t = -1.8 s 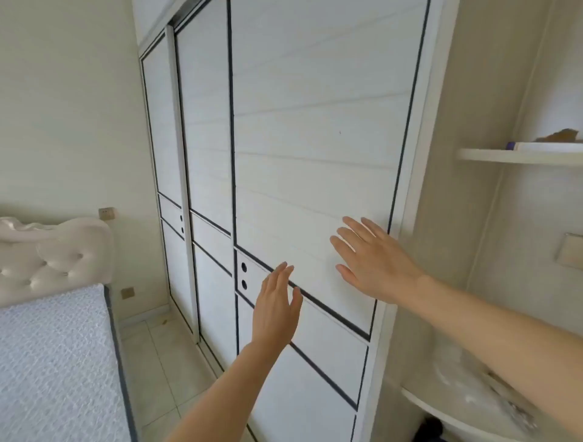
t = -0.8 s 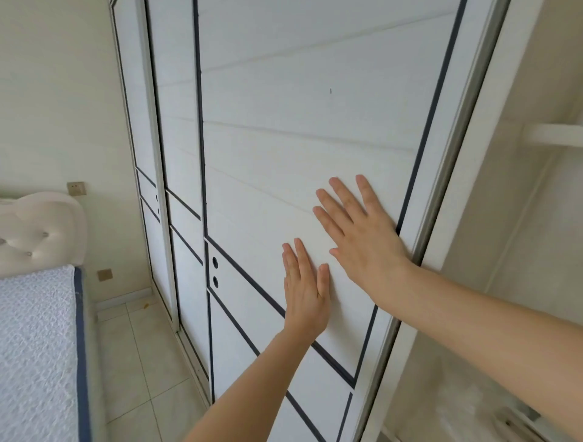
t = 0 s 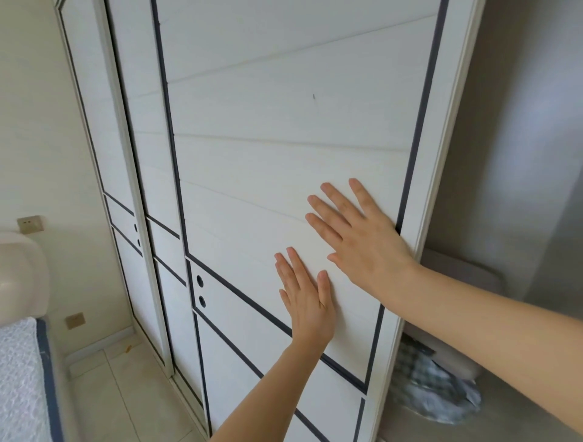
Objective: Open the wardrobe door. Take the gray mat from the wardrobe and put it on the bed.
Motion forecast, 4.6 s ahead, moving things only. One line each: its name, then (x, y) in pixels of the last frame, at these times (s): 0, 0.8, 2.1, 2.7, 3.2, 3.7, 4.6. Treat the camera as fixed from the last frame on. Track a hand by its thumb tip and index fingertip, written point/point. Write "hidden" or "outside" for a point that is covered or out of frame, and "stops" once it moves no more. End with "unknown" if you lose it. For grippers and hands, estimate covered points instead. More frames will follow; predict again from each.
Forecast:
white sliding wardrobe door with black trim: (275, 210) (209, 189) (170, 175) (168, 175) (174, 186) stops
gray mat with blue quilted panel: (465, 287) (465, 287) (465, 287) (465, 287) (465, 287) (465, 287) (374, 316)
left hand: (320, 270)/(290, 248) (237, 231)/(221, 219) (198, 219)/(180, 205) (179, 215)/(181, 208) (196, 212)/(203, 199) (318, 248)/(323, 238) (334, 265)/(321, 256)
right hand: (322, 252)/(303, 206) (234, 217)/(219, 186) (189, 204)/(170, 177) (175, 194)/(168, 177) (229, 204)/(223, 194) (351, 230)/(353, 216) (381, 231)/(396, 232)

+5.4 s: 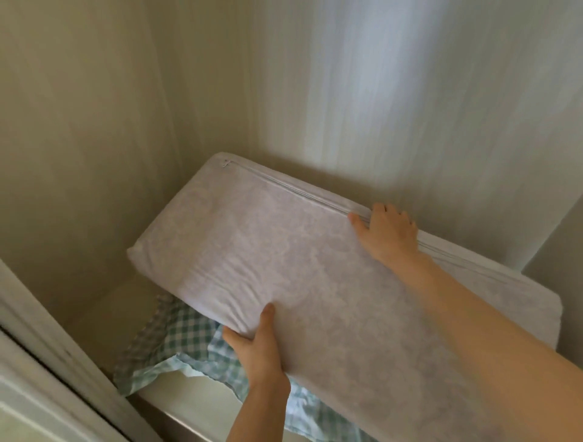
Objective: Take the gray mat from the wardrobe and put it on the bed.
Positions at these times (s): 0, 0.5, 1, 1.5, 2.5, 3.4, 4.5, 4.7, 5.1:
gray mat with blue quilted panel: (342, 305) (334, 278) outside hidden hidden outside outside outside outside
left hand: (270, 303)/(238, 311) (246, 247)/(186, 227) unknown
right hand: (354, 212)/(377, 214) (427, 206)/(436, 219) (511, 343)/(492, 341) unknown

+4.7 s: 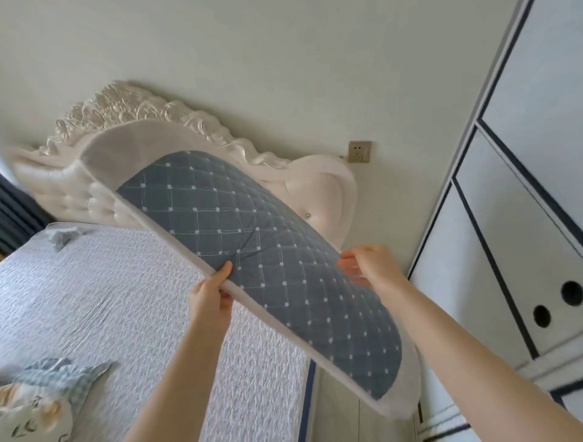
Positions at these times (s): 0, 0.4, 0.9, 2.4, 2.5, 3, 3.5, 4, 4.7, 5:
gray mat with blue quilted panel: (269, 255) (297, 260) (257, 268) (251, 292) (250, 292) (217, 285) (214, 283) (220, 283) (223, 277) (223, 277)
left hand: (234, 268)/(228, 272) (251, 223)/(251, 231) (201, 221)/(177, 220) (240, 285)/(217, 304) (239, 285)/(221, 306) (229, 273)/(205, 293) (234, 275)/(209, 296) (243, 277)/(221, 302) (254, 294)/(254, 291) (276, 332)/(275, 324)
right hand: (350, 253)/(340, 260) (341, 198)/(338, 216) (295, 194)/(298, 205) (274, 255)/(284, 244) (280, 254)/(298, 246) (261, 249)/(274, 237) (263, 253)/(282, 261) (277, 259)/(291, 264) (266, 257)/(266, 257) (271, 283)/(263, 283)

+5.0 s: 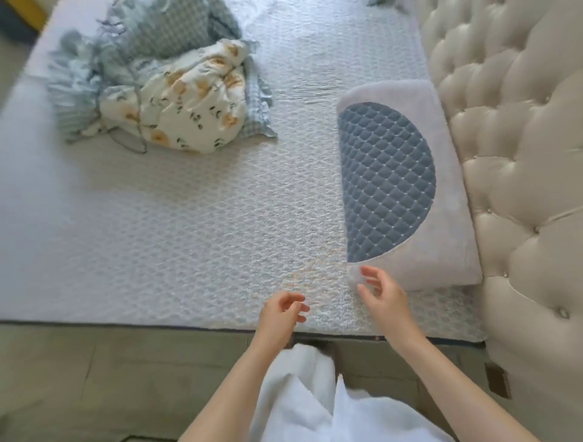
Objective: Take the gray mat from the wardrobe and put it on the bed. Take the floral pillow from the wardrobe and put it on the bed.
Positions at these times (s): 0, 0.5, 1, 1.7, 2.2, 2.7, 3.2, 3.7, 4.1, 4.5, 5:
left hand: (295, 308)/(305, 304) (145, 418)/(148, 410) outside outside outside outside outside outside unknown
right hand: (358, 285)/(359, 269) (200, 345)/(195, 332) outside outside outside outside outside outside unknown

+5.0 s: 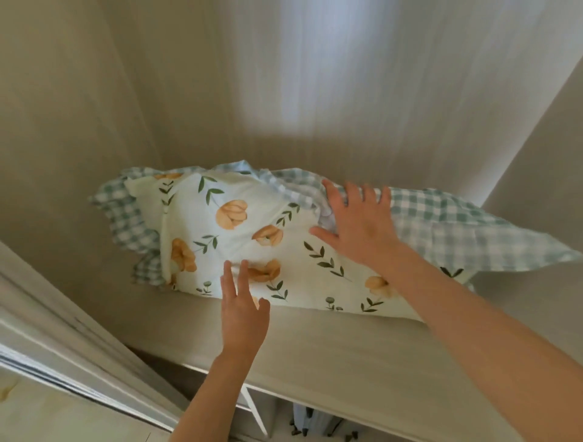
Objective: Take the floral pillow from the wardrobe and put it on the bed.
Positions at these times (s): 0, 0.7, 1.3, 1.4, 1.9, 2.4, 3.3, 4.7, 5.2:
floral pillow with gingham back and ruffle: (301, 246) (299, 272) (282, 330) (284, 331) (301, 375) outside hidden outside outside
left hand: (263, 299)/(244, 259) (261, 289)/(246, 269) (247, 306)/(196, 302) (248, 308)/(196, 308) (254, 323)/(205, 302) outside/(234, 393) unknown
right hand: (313, 226)/(332, 184) (306, 209)/(319, 218) (311, 278)/(326, 267) (312, 279)/(332, 274) (331, 312)/(347, 296) (371, 388)/(376, 360) outside outside outside

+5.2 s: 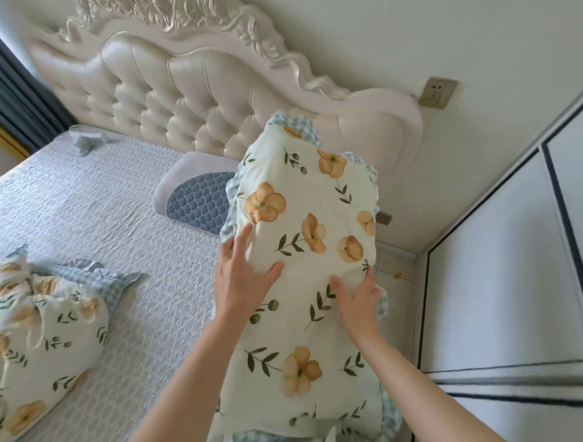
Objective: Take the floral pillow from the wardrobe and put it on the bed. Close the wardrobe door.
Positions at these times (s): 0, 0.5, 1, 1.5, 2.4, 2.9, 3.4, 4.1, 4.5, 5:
floral pillow with gingham back and ruffle: (301, 292) (277, 230) (286, 172) (266, 161) (251, 184) (249, 177) (237, 165) (237, 168) (237, 165) (245, 163)
left hand: (283, 262)/(248, 221) (270, 207)/(253, 168) (276, 165)/(276, 142) (263, 159)/(270, 137) (258, 225)/(249, 241) (253, 215)/(238, 228) (232, 190)/(214, 205) (255, 194)/(233, 216) (260, 211)/(240, 218) (258, 248)/(258, 241)
right hand: (332, 276)/(369, 265) (313, 233)/(328, 240) (299, 211)/(302, 218) (278, 196)/(279, 206) (257, 175)/(250, 170) (256, 168)/(263, 160) (263, 164)/(265, 151) (269, 169)/(270, 153) (266, 173)/(264, 158) (261, 215)/(249, 210)

